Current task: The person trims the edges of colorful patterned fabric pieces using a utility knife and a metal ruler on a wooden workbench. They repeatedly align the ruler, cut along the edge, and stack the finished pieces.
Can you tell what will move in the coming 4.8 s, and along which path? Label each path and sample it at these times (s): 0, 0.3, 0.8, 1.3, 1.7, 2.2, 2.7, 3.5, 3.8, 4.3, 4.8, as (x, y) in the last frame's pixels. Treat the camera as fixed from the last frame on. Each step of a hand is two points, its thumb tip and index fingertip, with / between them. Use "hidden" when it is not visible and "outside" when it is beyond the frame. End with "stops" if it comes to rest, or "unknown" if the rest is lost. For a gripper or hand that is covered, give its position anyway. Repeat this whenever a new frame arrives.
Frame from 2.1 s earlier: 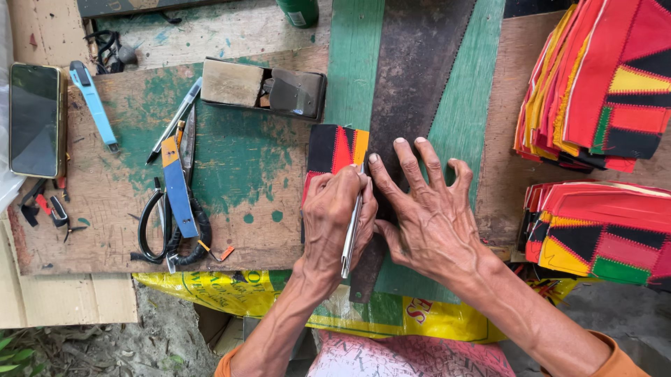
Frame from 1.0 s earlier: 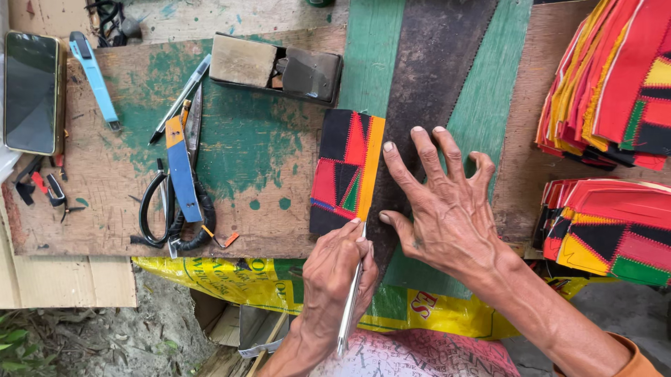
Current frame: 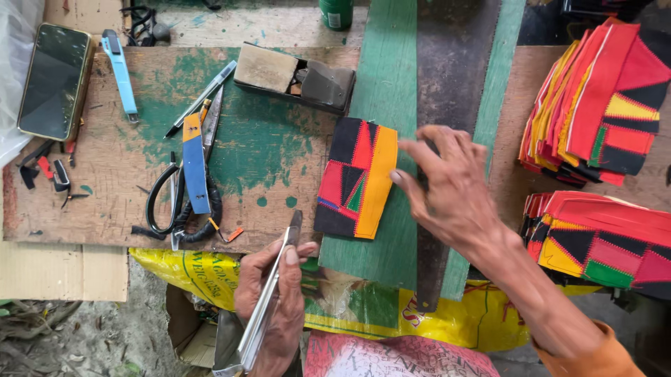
silver utility knife: (268, 295) (266, 304) (290, 291) (343, 259) (351, 257) (356, 257) (362, 256) (363, 255) (346, 227) (348, 267) (358, 257)
patchwork piece with yellow band: (356, 178) (351, 191) (378, 217) (387, 226) (387, 222) (388, 221) (388, 219) (388, 220) (383, 227) (386, 226) (389, 226)
left hand: (292, 259)/(285, 246) (290, 263)/(282, 251) (311, 261)/(308, 242) (356, 229)/(352, 217) (362, 231)/(359, 215) (366, 231)/(365, 211) (368, 227)/(367, 208) (365, 237)/(367, 212) (367, 221)/(359, 206) (361, 237)/(356, 224) (369, 230)/(364, 221)
right hand: (395, 180)/(404, 143) (392, 173)/(406, 160) (390, 207)/(410, 159) (409, 192)/(398, 172) (408, 189)/(398, 168) (407, 189)/(398, 167) (408, 189)/(397, 166) (407, 189)/(396, 169) (407, 194)/(394, 172) stops

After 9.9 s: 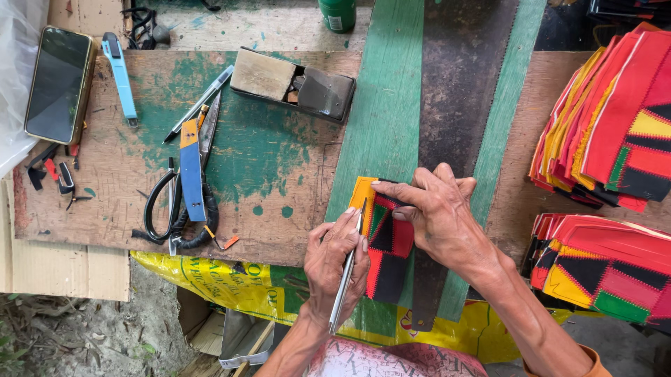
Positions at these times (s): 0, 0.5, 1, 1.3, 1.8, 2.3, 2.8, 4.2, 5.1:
silver utility knife: (347, 272) (349, 272) (358, 276) (359, 271) (349, 269) (349, 293) (263, 279) (334, 251) (279, 155)
patchwork piece with yellow band: (381, 240) (380, 238) (382, 238) (383, 236) (380, 238) (381, 239) (439, 250) (624, 299) (624, 299)
patchwork piece with red band: (635, 118) (635, 118) (635, 118) (635, 118) (635, 118) (635, 118) (635, 118) (635, 118) (649, 127)
left hand: (362, 242)/(357, 235) (364, 240)/(359, 234) (367, 244)/(369, 232) (369, 256)/(368, 243) (369, 258)/(362, 250) (364, 262)/(369, 244) (289, 245)/(301, 237) (320, 251)/(339, 225) (297, 141)/(297, 129)
right hand: (397, 213)/(376, 188) (397, 213)/(376, 187) (401, 212)/(379, 187) (399, 211)/(378, 186) (398, 211)/(377, 187) (397, 215)/(382, 182) (502, 244)/(514, 226) (378, 300)/(360, 311) (609, 115)/outside

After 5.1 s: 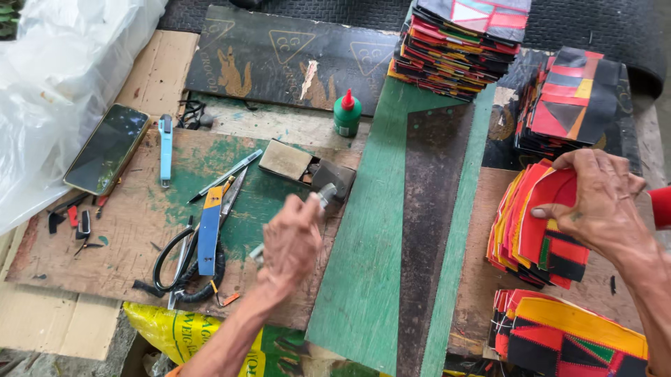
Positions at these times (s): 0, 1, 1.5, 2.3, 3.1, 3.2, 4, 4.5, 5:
silver utility knife: (296, 220) (305, 192) (317, 203) (263, 270) (273, 307) (271, 312) (247, 363) (325, 369) (319, 354)
rusty saw blade straightedge: (430, 209) (430, 209) (430, 209) (430, 209) (430, 209) (430, 209) (429, 206) (405, 211) (409, 205)
patchwork piece with red band: (558, 222) (383, 281) (365, 277) (363, 274) (355, 254) (354, 255) (348, 252) stops
left hand: (313, 210)/(313, 201) (307, 193)/(309, 212) (308, 193)/(311, 210) (281, 259)/(275, 259) (274, 292)/(286, 279) (263, 299)/(279, 276) (259, 338)/(285, 330) (348, 360)/(333, 375) (348, 352)/(347, 365)
right hand: (533, 214)/(560, 163) (403, 314)/(410, 298) (381, 314)/(382, 300) (381, 300)/(389, 288) (357, 311)/(364, 272) (355, 311)/(362, 271) outside outside (386, 258)/(390, 230)

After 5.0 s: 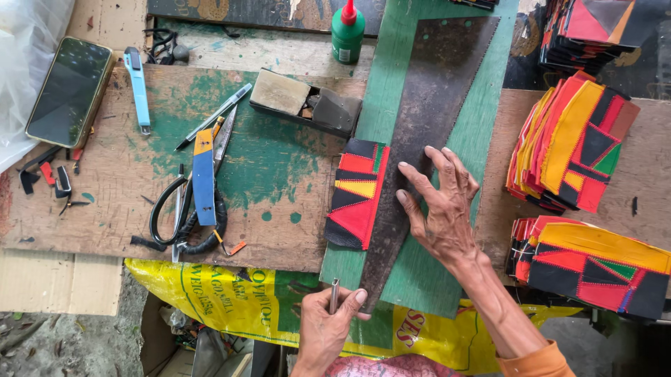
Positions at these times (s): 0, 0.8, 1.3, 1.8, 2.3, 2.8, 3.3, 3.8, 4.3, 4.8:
silver utility knife: (334, 296) (332, 294) (333, 294) (332, 295) (287, 334) (331, 316) (294, 327) (341, 296) stops
left hand: (363, 292)/(363, 304) (363, 291)/(364, 301) (364, 291)/(364, 303) (363, 293)/(363, 305) (321, 293)/(321, 275) (349, 280)/(344, 268) (322, 299)/(329, 293) (362, 296)/(362, 305) stops
right hand: (400, 195)/(403, 165) (401, 194)/(403, 164) (394, 209)/(397, 166) (392, 210)/(397, 166) (384, 228)/(395, 169) (385, 238)/(395, 170) stops

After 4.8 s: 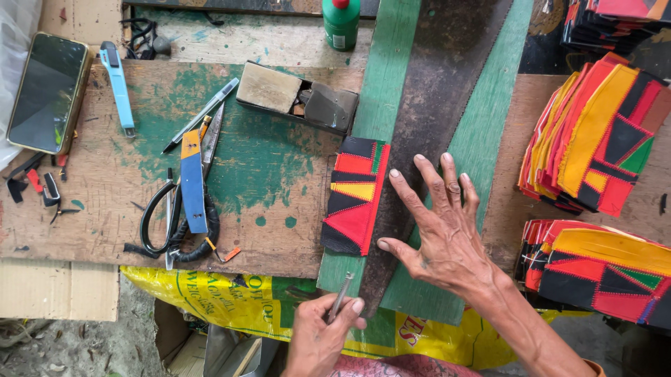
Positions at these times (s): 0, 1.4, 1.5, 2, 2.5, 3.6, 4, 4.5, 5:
silver utility knife: (339, 298) (319, 297) (342, 254) (360, 224) (368, 229) (363, 269) (357, 302) (354, 307) (354, 228)
left hand: (360, 305)/(361, 309) (349, 258)/(343, 246) (367, 224)/(361, 210) (378, 197)/(374, 182) (386, 195)/(380, 185) (381, 232)/(379, 220) (372, 269)/(370, 257) (368, 270)/(366, 262) (376, 199)/(373, 191)

